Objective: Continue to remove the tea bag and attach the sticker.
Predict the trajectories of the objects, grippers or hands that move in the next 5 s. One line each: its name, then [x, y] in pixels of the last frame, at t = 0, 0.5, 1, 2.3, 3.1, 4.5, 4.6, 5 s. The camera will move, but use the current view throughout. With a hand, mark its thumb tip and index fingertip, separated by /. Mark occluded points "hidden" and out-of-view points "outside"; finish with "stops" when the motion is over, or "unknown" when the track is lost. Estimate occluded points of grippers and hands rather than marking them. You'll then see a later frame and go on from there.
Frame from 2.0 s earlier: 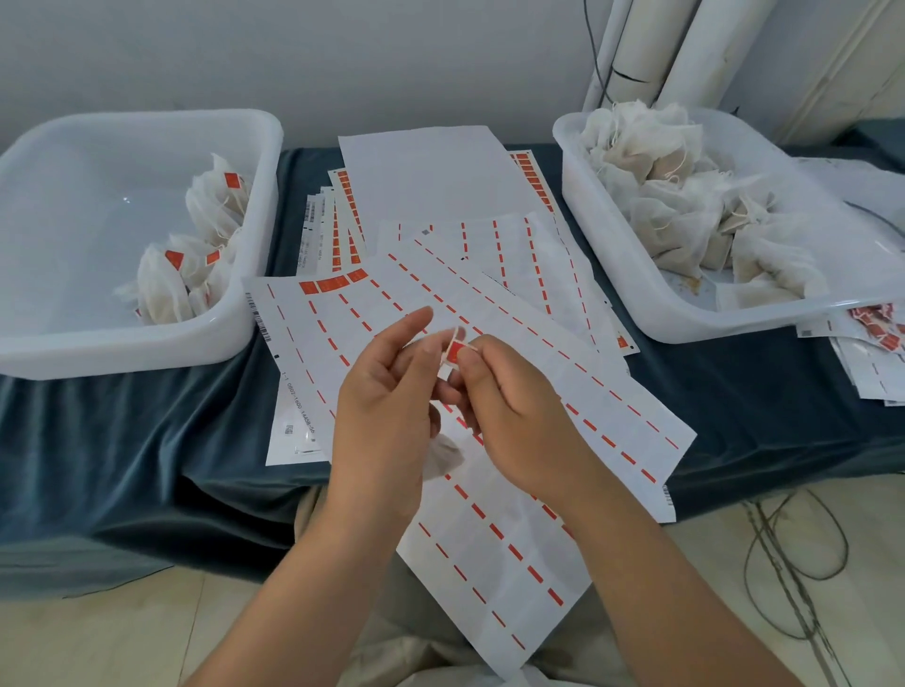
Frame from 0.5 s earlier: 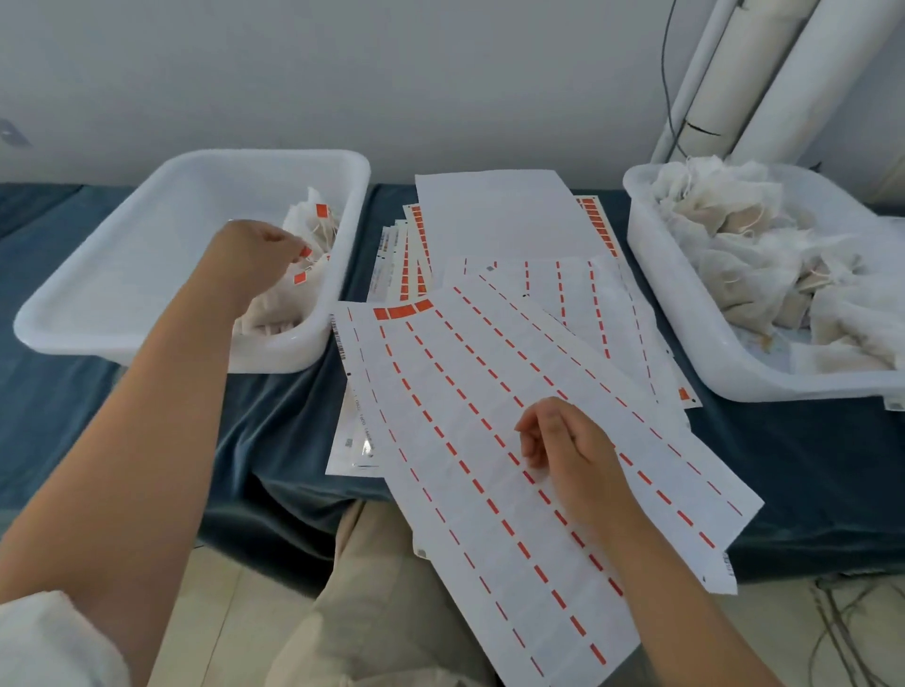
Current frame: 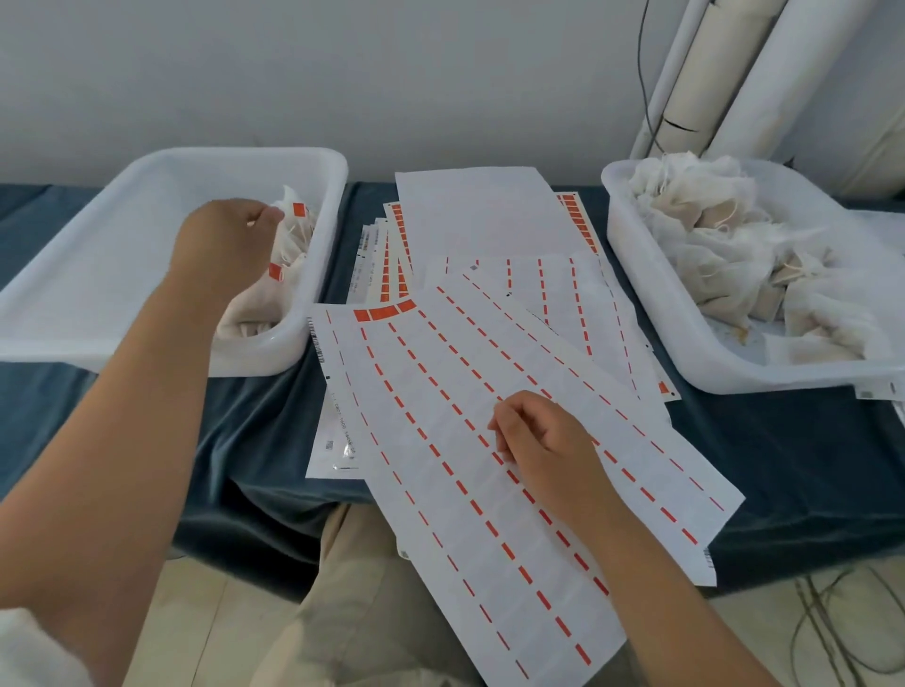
white tea bag: hidden hidden hidden [620, 356] [537, 386] [545, 364] [538, 372] [507, 398]
left hand: [267, 212]/[276, 237] [457, 274]/[443, 295] [542, 450]/[514, 402] [685, 391]/[630, 276] [562, 353]/[574, 359] [463, 323]/[489, 313] [486, 327]/[513, 321] [546, 362]/[570, 390]
right hand: [499, 405]/[489, 428] [732, 279]/[734, 278] [780, 369]/[786, 348] [643, 319]/[626, 306] [571, 349]/[563, 340] [600, 334]/[592, 326] [578, 345]/[572, 342] [575, 343]/[565, 306]

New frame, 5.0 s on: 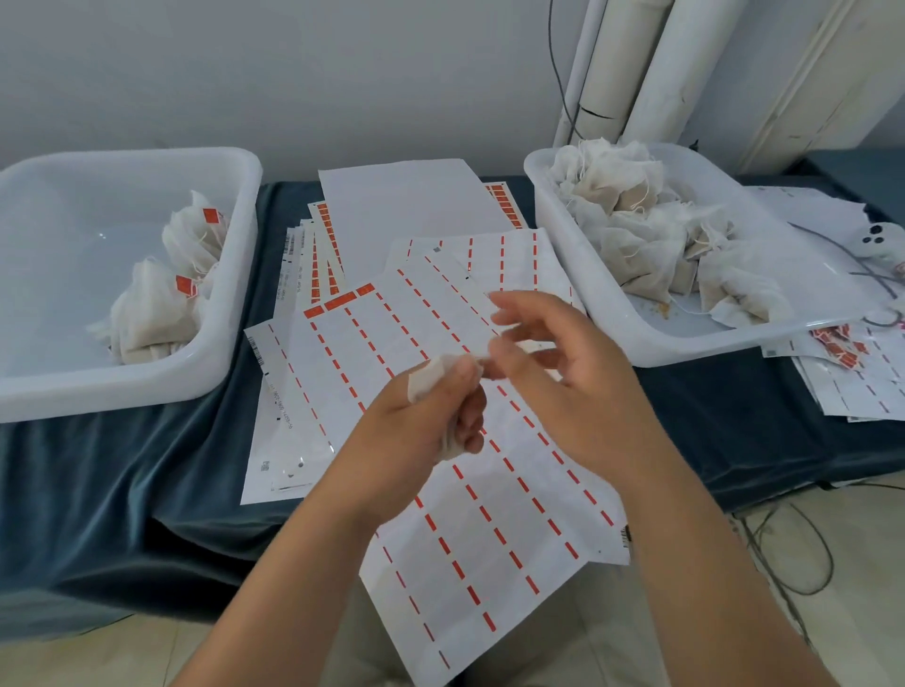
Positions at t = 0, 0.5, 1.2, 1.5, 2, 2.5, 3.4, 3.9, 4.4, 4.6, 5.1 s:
white tea bag: [438, 397] [439, 401] [456, 444] [450, 438] [496, 466] [505, 478] hidden hidden hidden [517, 437] [521, 449]
white sheet of red stickers: [455, 467] [455, 467] [455, 467] [455, 467] [455, 467] [452, 451] [431, 476] [476, 481] [469, 486] [470, 481] [483, 493]
small red sticker: [335, 302] [335, 302] [335, 302] [335, 302] [335, 302] [335, 302] [401, 321] [418, 322] [430, 335] [457, 315] [489, 321]
left hand: [473, 356]/[502, 381] [447, 353]/[480, 393] [466, 363]/[489, 415] [461, 358]/[480, 414] [405, 327]/[414, 332] [328, 321]/[294, 309] [392, 321]/[400, 330] [401, 327]/[414, 330] [413, 338]/[418, 348] [394, 325]/[402, 326] [394, 311]/[382, 300]
right hand: [499, 334]/[486, 298] [490, 375]/[509, 404] [537, 334]/[573, 365] [533, 336]/[569, 367] [556, 317]/[552, 382] [552, 361]/[541, 406] [406, 327]/[425, 307] [426, 330]/[421, 324] [434, 338]/[434, 339] [473, 312]/[458, 331] [509, 323]/[518, 346]

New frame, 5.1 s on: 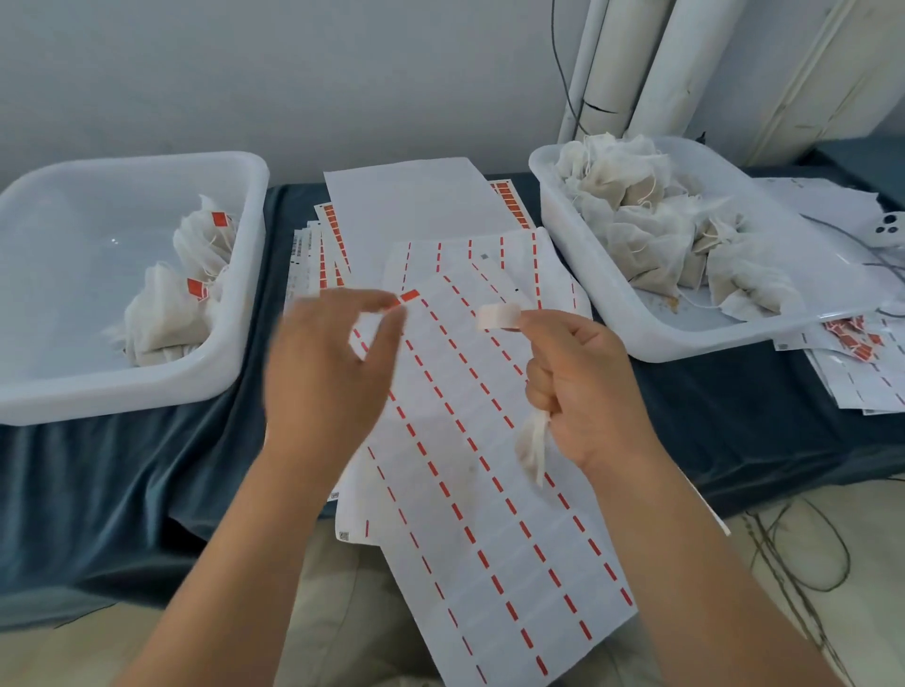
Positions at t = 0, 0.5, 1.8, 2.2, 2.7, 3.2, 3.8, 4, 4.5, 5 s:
white tea bag: [532, 445] [505, 470] [453, 490] [445, 502] [443, 504] [446, 501] [430, 522] [421, 521] [423, 520] [431, 498]
small red sticker: [498, 317] [435, 318] [486, 391] [487, 394] [497, 399] [492, 399] [484, 410] [487, 415] [489, 422] [460, 398]
left hand: [402, 310]/[390, 299] [413, 320]/[426, 320] [477, 376]/[490, 370] [455, 361]/[490, 389] [473, 378]/[495, 392] [471, 379]/[493, 395] [472, 390]/[492, 400] [474, 391]/[494, 408] [477, 397]/[492, 413] [446, 377]/[462, 386]
right hand: [517, 320]/[527, 342] [507, 365]/[468, 344] [492, 373]/[507, 396] [490, 376]/[499, 398] [504, 365]/[503, 377] [499, 366]/[503, 384] [492, 375]/[491, 391] [490, 376]/[495, 395] [487, 376]/[490, 401] [461, 384]/[455, 409]

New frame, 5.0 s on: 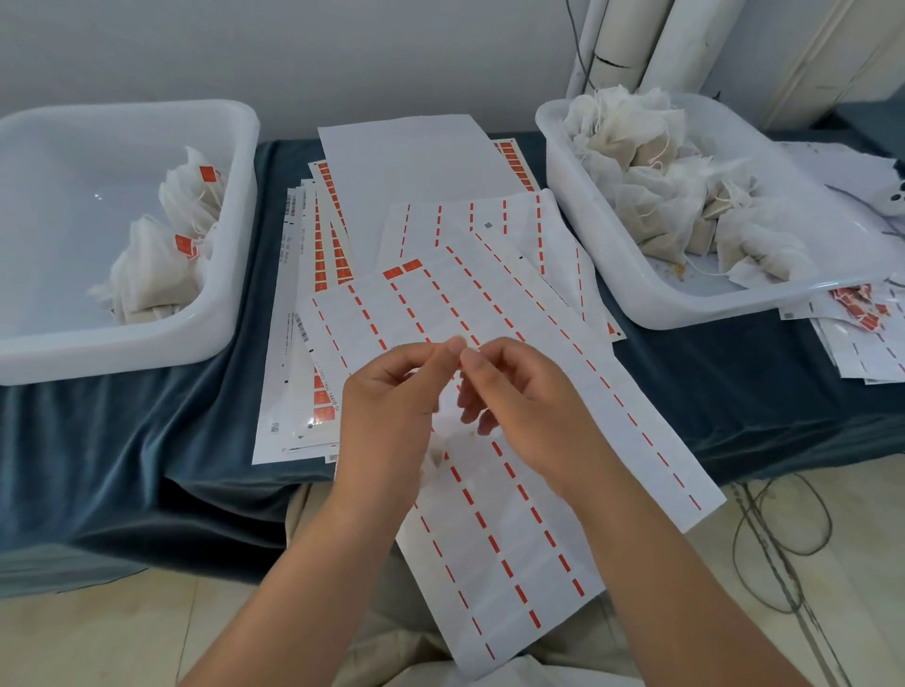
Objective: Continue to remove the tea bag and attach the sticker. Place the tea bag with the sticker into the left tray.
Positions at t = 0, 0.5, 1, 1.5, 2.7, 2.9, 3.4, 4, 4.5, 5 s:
white tea bag: [433, 456] [434, 458] [436, 460] [243, 373] [147, 260] stops
white tea bag: hidden hidden hidden hidden hidden hidden hidden [716, 268] [680, 228] [526, 323]
small red sticker: [461, 360] [476, 356] [470, 349] [233, 211] hidden hidden [173, 236] stops
left hand: [447, 337]/[464, 347] [458, 344]/[483, 350] [438, 336]/[469, 344] [214, 208]/[235, 222] [200, 153]/[194, 140] [296, 169]/[302, 171] [400, 285]/[406, 291] [402, 328]/[407, 337] [469, 349]/[478, 358] [532, 255]/[558, 273]
right hand: [464, 344]/[456, 371] [480, 346]/[472, 379] [478, 350]/[467, 377] [491, 350]/[481, 379] [690, 225]/[693, 224] [718, 298]/[733, 270] [742, 279]/[743, 265] [725, 234]/[718, 240] [711, 160]/[713, 166] [558, 212]/[551, 225]

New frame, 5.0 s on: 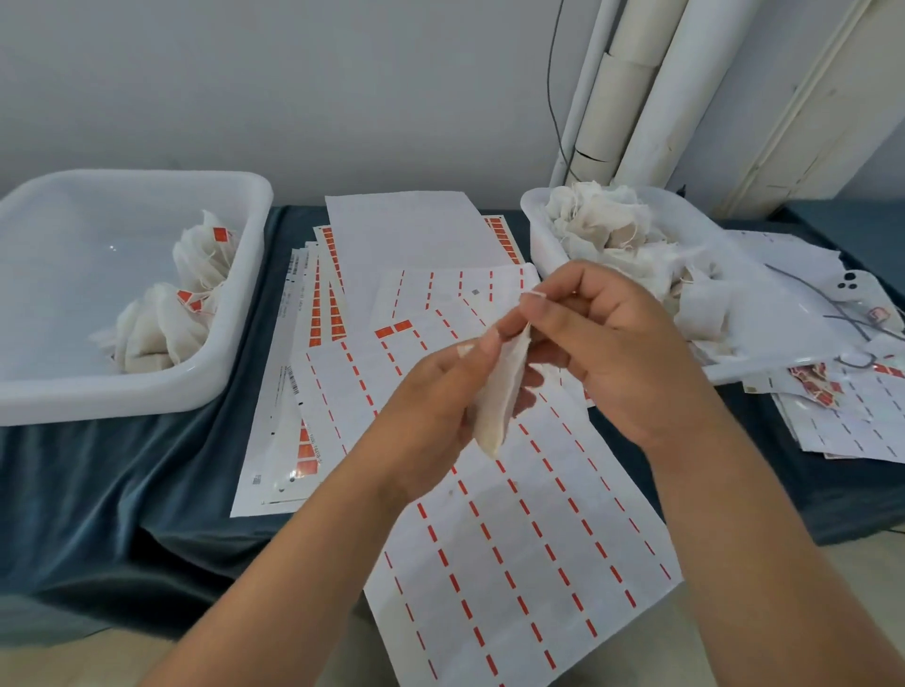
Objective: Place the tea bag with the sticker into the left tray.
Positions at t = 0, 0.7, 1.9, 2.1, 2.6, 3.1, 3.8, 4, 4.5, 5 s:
white tea bag: [499, 392] [462, 434] [471, 476] [468, 481] [447, 436] [463, 439] [484, 442] [495, 444] [473, 481] [480, 485]
white sheet of red stickers: [492, 499] [492, 499] [478, 505] [475, 483] [456, 483] [442, 488] [443, 490] [461, 485] [460, 501] [460, 501]
small red sticker: [385, 331] [385, 331] [385, 331] [386, 315] [408, 325] [404, 334] [444, 329] [475, 324] [453, 358] [397, 354]
left hand: [505, 333]/[530, 347] [482, 364]/[494, 382] [389, 340]/[352, 316] [389, 317]/[373, 325] [416, 334]/[411, 341] [390, 334]/[405, 336] [390, 333]/[407, 333] [360, 316]/[369, 330] [431, 347]/[459, 368] [387, 352]/[399, 354]
right hand: [527, 299]/[522, 308] [507, 345]/[493, 364] [493, 387]/[497, 401] [486, 388]/[488, 403] [422, 323]/[428, 316] [419, 330]/[414, 328] [465, 330]/[449, 338] [497, 334]/[483, 334] [473, 365]/[475, 385] [467, 400]/[422, 388]

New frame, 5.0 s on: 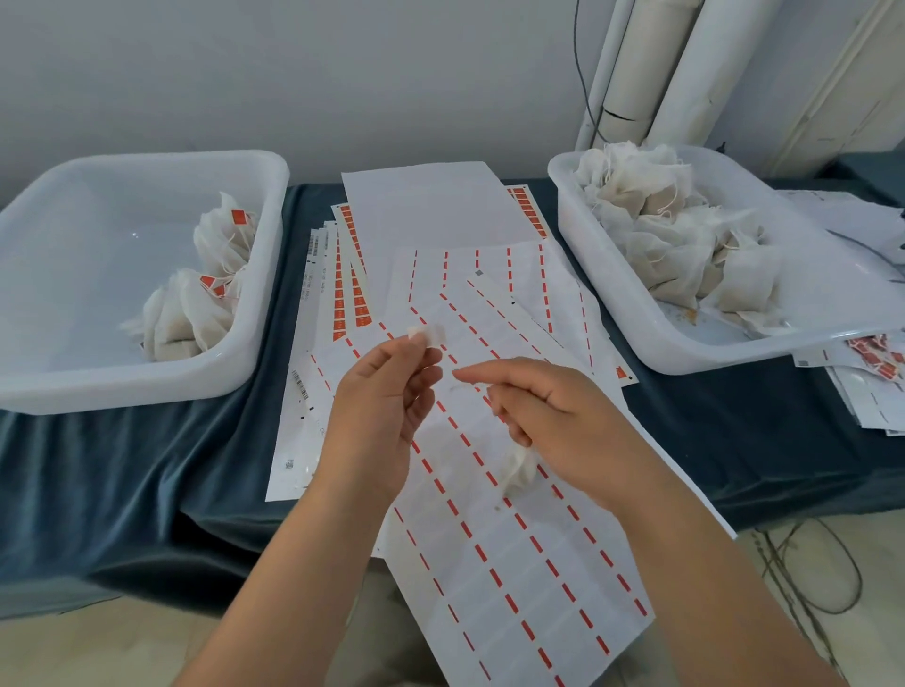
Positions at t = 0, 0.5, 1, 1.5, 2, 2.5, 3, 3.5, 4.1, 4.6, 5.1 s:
white tea bag: [519, 470] [467, 480] [455, 483] [444, 489] [435, 490] [430, 497] [429, 486] [437, 490] [452, 487] [448, 481] [445, 476]
small red sticker: [427, 336] [476, 357] [488, 384] [489, 400] [490, 400] [481, 401] [480, 397] [475, 372] [477, 383] [475, 385] [496, 382]
left hand: [416, 334]/[429, 336] [472, 361]/[490, 372] [475, 378]/[472, 395] [479, 382]/[478, 399] [465, 358]/[488, 395] [466, 380]/[467, 359] [462, 372]/[441, 334] [463, 365]/[481, 369] [459, 370]/[479, 375] [460, 370]/[479, 376] [463, 366]/[488, 375]
right hand: [502, 382]/[455, 371] [467, 389]/[462, 400] [503, 360]/[497, 375] [498, 364]/[495, 388] [504, 368]/[498, 389] [499, 371]/[490, 387] [499, 350]/[471, 389] [488, 362]/[473, 391] [484, 374]/[473, 395] [487, 374]/[476, 393] [508, 369]/[493, 394]

